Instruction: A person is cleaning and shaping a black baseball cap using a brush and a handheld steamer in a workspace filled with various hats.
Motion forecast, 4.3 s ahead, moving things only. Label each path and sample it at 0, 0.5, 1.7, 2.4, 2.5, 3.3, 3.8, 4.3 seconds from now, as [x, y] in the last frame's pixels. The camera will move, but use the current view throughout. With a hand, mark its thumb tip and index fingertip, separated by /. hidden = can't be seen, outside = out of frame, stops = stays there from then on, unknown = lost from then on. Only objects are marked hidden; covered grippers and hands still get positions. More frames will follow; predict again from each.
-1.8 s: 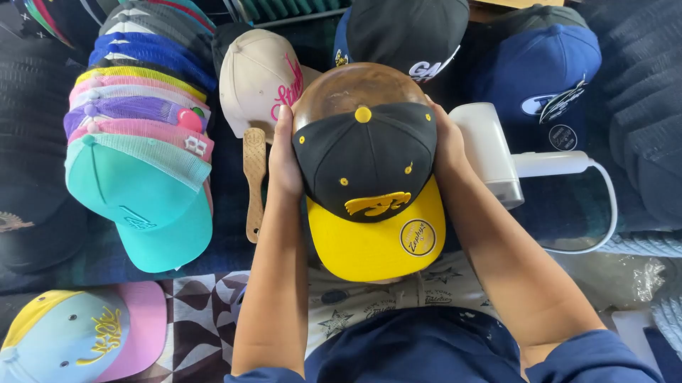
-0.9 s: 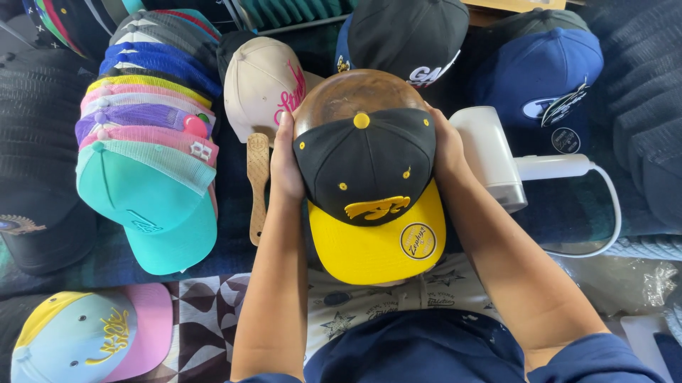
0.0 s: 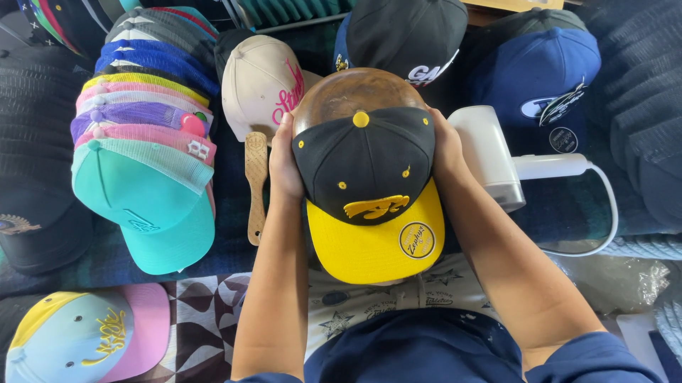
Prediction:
left hand: [285, 99]/[311, 122] [285, 100]/[310, 126] [285, 99]/[309, 127] [285, 103]/[311, 129] [287, 101]/[312, 128] [282, 108]/[311, 108] [285, 113]/[311, 99] [288, 115]/[310, 102]
right hand: [422, 105]/[409, 111] [426, 103]/[413, 115] [424, 113]/[406, 115] [418, 122]/[405, 114] [418, 122]/[404, 116] [416, 100]/[405, 118] [420, 107]/[411, 122] [419, 114]/[414, 123]

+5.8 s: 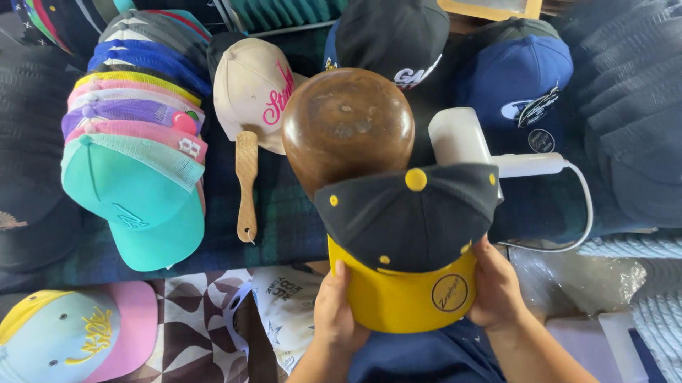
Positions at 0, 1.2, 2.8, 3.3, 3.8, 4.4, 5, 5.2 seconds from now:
black cap with yellow brim: [407, 243] [414, 238] outside outside outside outside outside outside
left hand: [340, 264]/[370, 245] [345, 240]/[370, 230] [274, 56]/[308, 50] outside outside outside outside outside
right hand: [479, 236]/[445, 231] [486, 226]/[456, 220] unknown

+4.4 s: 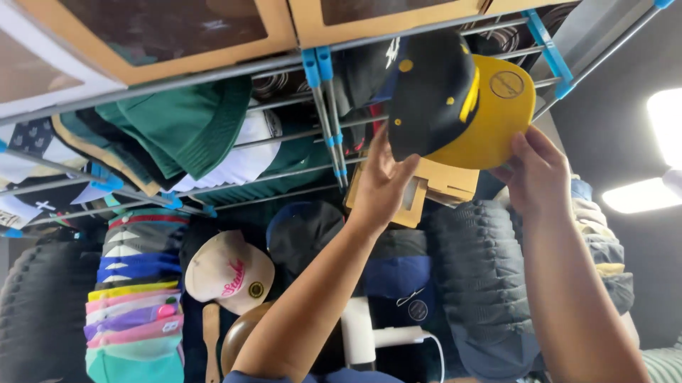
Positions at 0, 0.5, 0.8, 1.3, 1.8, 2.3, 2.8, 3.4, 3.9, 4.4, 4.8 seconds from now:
black cap with yellow brim: [456, 101] [416, 53] [396, 65] [394, 64] [398, 60] [394, 56] [372, 89] hidden hidden hidden hidden
black cap with white lettering: [309, 236] [309, 236] [309, 236] [309, 236] [309, 236] [309, 236] [309, 236] [311, 231] [301, 240] [272, 235] [238, 334]
left hand: [416, 156]/[398, 120] [407, 89]/[366, 47] [399, 110]/[370, 71] [403, 111]/[376, 76] [353, 211]/[344, 185] [271, 292]/[272, 275] [288, 263]/[283, 249] [269, 313]/[273, 302] [259, 338]/[266, 317] [220, 326]/[217, 292] [224, 353]/[224, 359]
right hand: [516, 134]/[512, 120] [466, 33]/[460, 26] [456, 38]/[451, 30] [449, 43]/[445, 40] [442, 50]/[436, 39] [435, 65]/[432, 51] [320, 259]/[313, 251] [334, 265]/[344, 247] [319, 268]/[339, 246] [317, 256]/[321, 250] [281, 342]/[292, 316]

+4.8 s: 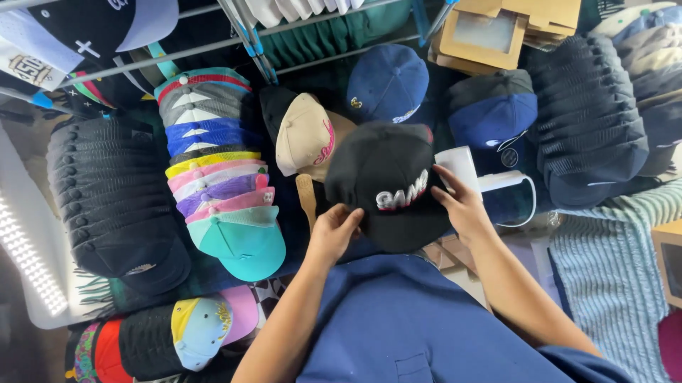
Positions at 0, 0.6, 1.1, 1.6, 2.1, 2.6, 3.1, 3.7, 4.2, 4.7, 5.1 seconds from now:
black cap with white lettering: [386, 183] [394, 208] [400, 209] [398, 207] [399, 208] [400, 205] [408, 216] [418, 278] [421, 293] [408, 290] [418, 249]
left hand: [361, 209]/[358, 216] [369, 235]/[363, 236] [377, 180]/[376, 160] [369, 164]/[383, 154] [369, 157]/[379, 155] [374, 173]/[365, 164] [387, 196]/[379, 181] [405, 251]/[409, 232] [409, 289]/[425, 266] [400, 278]/[420, 264] [397, 261]/[416, 240]
right hand: [431, 186]/[436, 161] [425, 231]/[435, 212] [432, 174]/[429, 153] [426, 160]/[409, 152] [426, 152]/[408, 152] [419, 162]/[411, 148] [434, 183]/[427, 168] [476, 265]/[440, 229] [458, 281]/[433, 259] [444, 269]/[431, 259] [444, 237]/[434, 222]

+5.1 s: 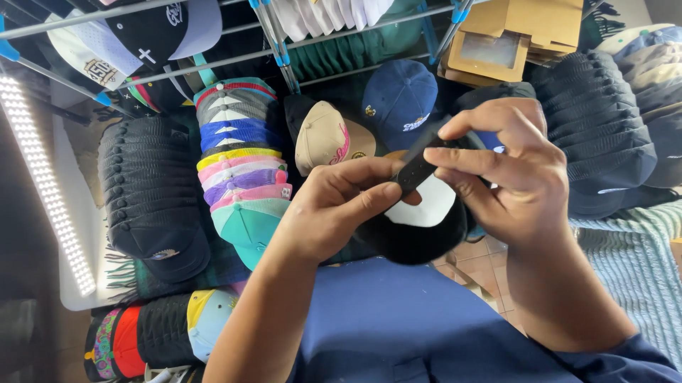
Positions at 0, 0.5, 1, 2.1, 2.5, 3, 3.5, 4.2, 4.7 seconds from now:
black cap with white lettering: [418, 202] [389, 180] [376, 168] [406, 194] [396, 178] [389, 189] [378, 183] [407, 197] [419, 204]
left hand: [396, 191]/[414, 180] [404, 175]/[411, 165] [400, 177]/[402, 169] [404, 181]/[414, 166] [401, 181]/[414, 164] [397, 179]/[413, 162] [406, 185]/[407, 181] [402, 200]/[405, 195] [411, 201]/[410, 198]
right hand: [436, 168]/[427, 156] [410, 182]/[421, 146] [421, 170]/[412, 146] [425, 176]/[429, 162] [418, 178]/[411, 180] [418, 176]/[411, 174] [443, 183]/[410, 178] [433, 173]/[410, 145] [426, 194]/[425, 185]

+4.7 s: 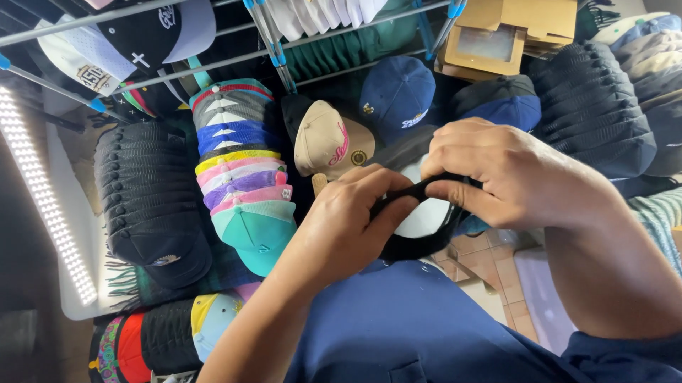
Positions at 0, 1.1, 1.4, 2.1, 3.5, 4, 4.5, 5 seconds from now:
black cap with white lettering: [418, 202] [419, 209] [412, 203] [412, 201] [403, 205] [403, 207] [413, 199] [417, 202]
left hand: [409, 200]/[409, 196] [388, 175]/[389, 159] [377, 166]/[375, 155] [361, 164]/[374, 154] [384, 229]/[358, 194] [364, 227]/[355, 200] [389, 156]/[392, 148] [370, 201]/[364, 186]
right hand: [425, 192]/[423, 183] [428, 153]/[416, 149] [417, 132]/[414, 128] [423, 136]/[406, 145] [442, 213]/[439, 192] [446, 210]/[445, 192] [416, 154]/[407, 144] [443, 153]/[426, 146]

